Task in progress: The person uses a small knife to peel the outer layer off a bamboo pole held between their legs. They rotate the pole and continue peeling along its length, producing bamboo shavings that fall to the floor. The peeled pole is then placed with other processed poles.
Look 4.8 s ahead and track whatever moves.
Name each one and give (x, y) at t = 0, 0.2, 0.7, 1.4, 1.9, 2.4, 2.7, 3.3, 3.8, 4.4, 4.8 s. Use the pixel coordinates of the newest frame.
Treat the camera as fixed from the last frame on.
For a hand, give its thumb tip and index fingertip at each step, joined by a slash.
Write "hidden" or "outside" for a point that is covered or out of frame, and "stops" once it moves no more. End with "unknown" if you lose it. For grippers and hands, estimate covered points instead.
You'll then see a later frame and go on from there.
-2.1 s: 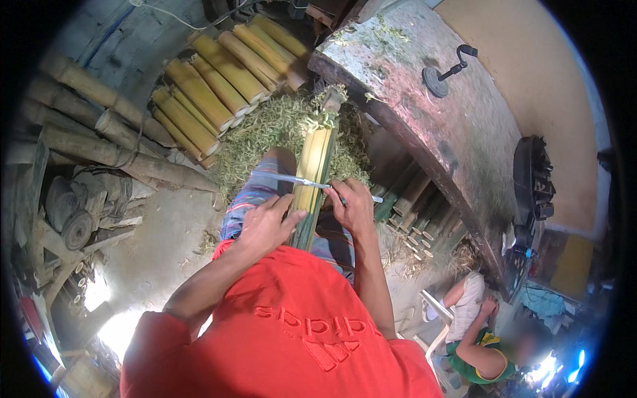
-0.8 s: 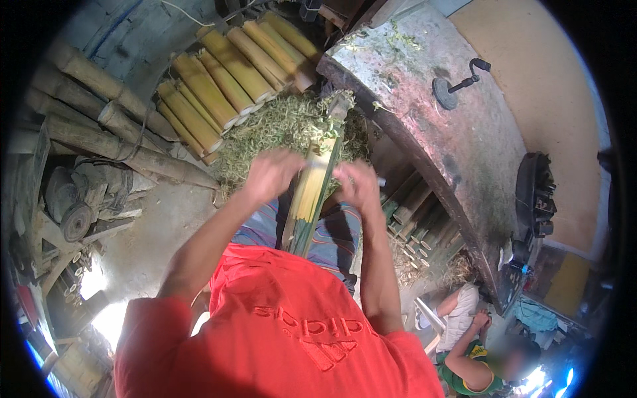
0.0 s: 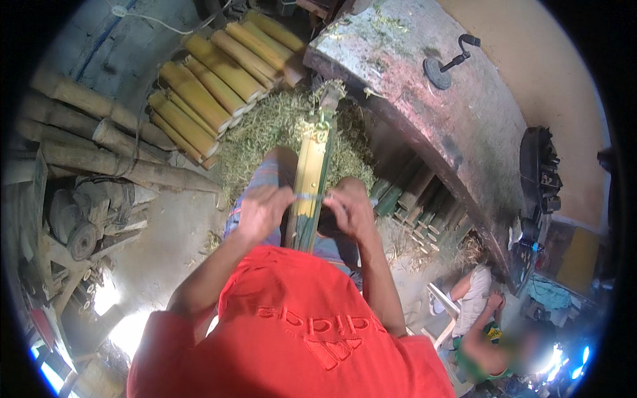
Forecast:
long narrow metal knife: (318, 198) (316, 205) (324, 143) (329, 134) (326, 163) (324, 184) (321, 201) (321, 189) (331, 143) (323, 169) (318, 217)
left hand: (284, 207)/(282, 209) (289, 205)/(283, 207) (294, 146)/(297, 146) (294, 148)/(278, 121) (309, 200)/(308, 179) (292, 188)/(296, 180) (294, 202)/(290, 201) (299, 182)/(294, 180) (300, 181)/(279, 151) (300, 194)/(293, 174) (288, 218)/(286, 215)
right hand: (326, 204)/(329, 201) (323, 208)/(327, 207) (337, 150)/(339, 151) (345, 150)/(346, 148) (342, 177)/(346, 171) (330, 193)/(335, 187) (329, 203)/(331, 197) (328, 183)/(331, 176) (347, 159)/(349, 157) (330, 176)/(335, 169) (322, 222)/(326, 213)

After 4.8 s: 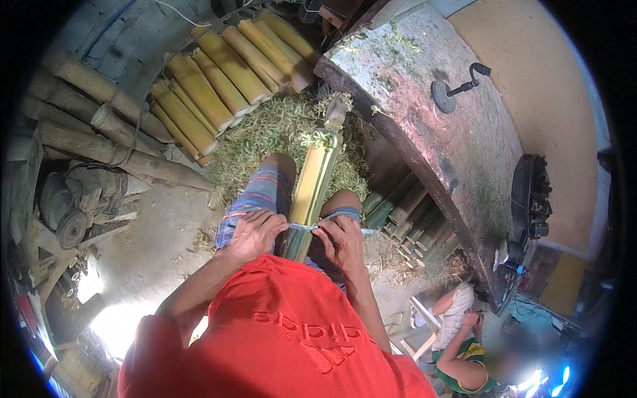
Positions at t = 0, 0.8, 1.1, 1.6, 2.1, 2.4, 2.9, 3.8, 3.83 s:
long narrow metal knife: (314, 228) (327, 160) (318, 205) (317, 209) (317, 203) (336, 142) (341, 160) (319, 184) (322, 169)
left hand: (283, 227)/(282, 223) (302, 160)/(301, 158) (289, 201)/(289, 200) (287, 209)/(285, 208) (287, 203)/(287, 200) (312, 143)/(310, 136) (307, 221)/(297, 198) (294, 192)/(292, 188) (297, 176)/(296, 172)
right hand: (316, 232)/(321, 224) (337, 170)/(338, 167) (324, 208)/(328, 201) (322, 213)/(326, 205) (322, 208)/(329, 201) (344, 151)/(345, 149) (353, 184)/(355, 180) (327, 194)/(331, 190) (332, 180)/(336, 176)

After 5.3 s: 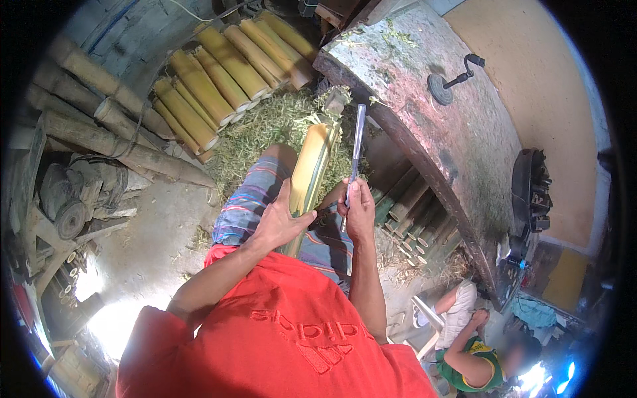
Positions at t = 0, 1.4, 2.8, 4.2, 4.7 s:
long narrow metal knife: (354, 169) (317, 179) (321, 162) (333, 132) (331, 145)
left hand: (314, 214)/(284, 178) (290, 180)/(288, 173) (297, 161)/(296, 158) (310, 137)/(308, 133) (301, 155)/(300, 152)
right hand: (352, 183)/(342, 181) (321, 187)/(325, 180) (329, 170)/(332, 167) (341, 145)/(344, 141) (336, 160)/(340, 155)

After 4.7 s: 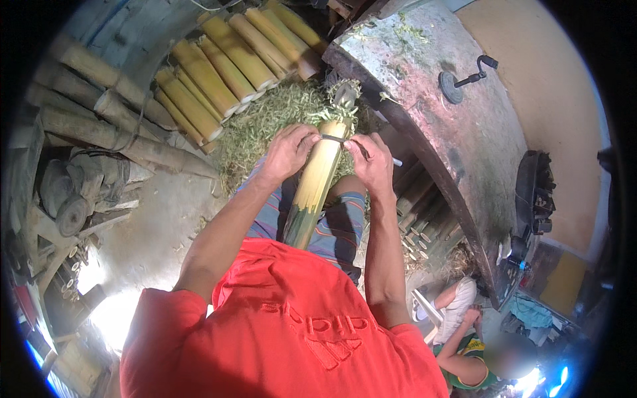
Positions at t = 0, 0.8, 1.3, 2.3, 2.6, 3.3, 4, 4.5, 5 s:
long narrow metal knife: (339, 140) (331, 157) (343, 146) (318, 200) (339, 131) (320, 193) (316, 195) (317, 196) (313, 203)
left hand: (309, 149)/(307, 146) (313, 151)/(311, 147) (311, 200)/(298, 176) (288, 198)/(288, 194) (312, 134)/(309, 130) (290, 184)/(289, 182) (290, 184)/(290, 183) (294, 181)/(293, 179) (285, 195)/(284, 195)
right hand: (344, 156)/(348, 151) (340, 160)/(344, 153) (352, 172)/(356, 167) (323, 202)/(327, 195) (344, 139)/(348, 134) (324, 193)/(330, 185) (325, 191)/(329, 184) (326, 188)/(329, 180) (319, 202)/(324, 195)

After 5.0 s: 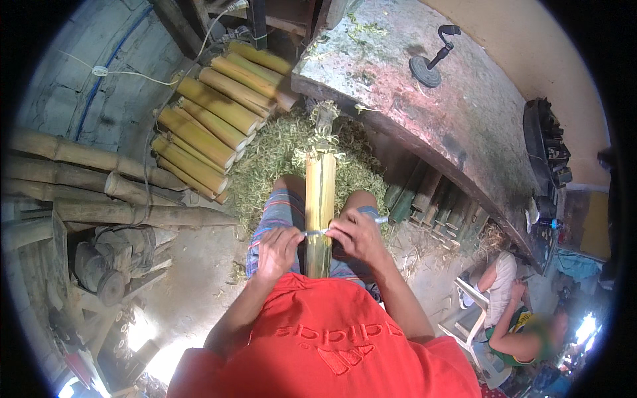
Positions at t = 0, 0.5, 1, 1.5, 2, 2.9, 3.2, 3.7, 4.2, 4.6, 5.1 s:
long narrow metal knife: (323, 231) (323, 227) (324, 221) (325, 204) (327, 195) (328, 176) (330, 154) (350, 132) (356, 137) (347, 144) (346, 140)
left hand: (296, 230)/(296, 230) (300, 219)/(298, 218) (297, 221)/(296, 219) (303, 206)/(300, 204) (302, 190)/(302, 190) (306, 169)/(301, 166) (307, 163)/(299, 149) (301, 141)/(298, 138) (302, 139)/(301, 144) (279, 152)/(277, 158) (301, 148)/(302, 153)
right hand: (329, 229)/(332, 221) (328, 220)/(333, 209) (331, 219)/(334, 210) (333, 201)/(335, 194) (333, 188)/(335, 182) (334, 167)/(337, 162) (337, 158)/(342, 151) (335, 145)/(336, 151) (336, 151)/(332, 158) (340, 157)/(338, 161) (331, 154)/(328, 165)

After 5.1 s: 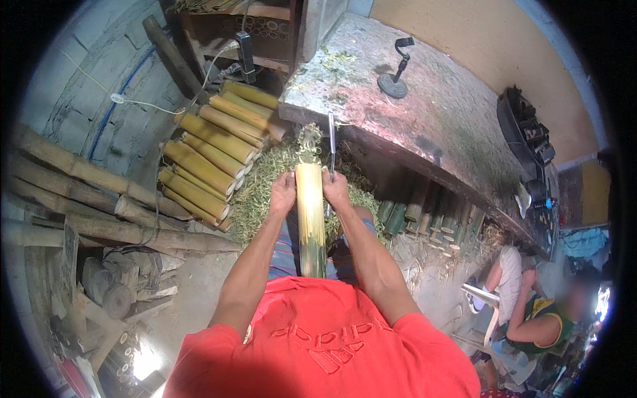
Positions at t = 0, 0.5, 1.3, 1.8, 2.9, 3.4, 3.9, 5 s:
partly peeled green and yellow bamboo tube: (311, 219) (310, 218) (232, 199) (255, 195) (233, 231) (243, 233) (278, 207) (320, 217)
long narrow metal knife: (332, 159) (358, 191) (342, 223) (369, 207) (299, 133) (380, 176) (340, 284) (360, 253)
left hand: (292, 169)/(294, 175) (288, 190)/(283, 190) (162, 187)/(192, 151) (169, 171)/(171, 155) (244, 274)/(244, 254) (243, 255)/(251, 241) (276, 219)/(288, 221) (329, 248)/(316, 228)
right hand: (320, 174)/(319, 184) (341, 202)/(339, 212) (331, 244)/(314, 224) (344, 233)/(345, 198) (300, 146)/(315, 134) (364, 193)/(372, 187) (334, 293)/(336, 285) (344, 273)/(351, 277)

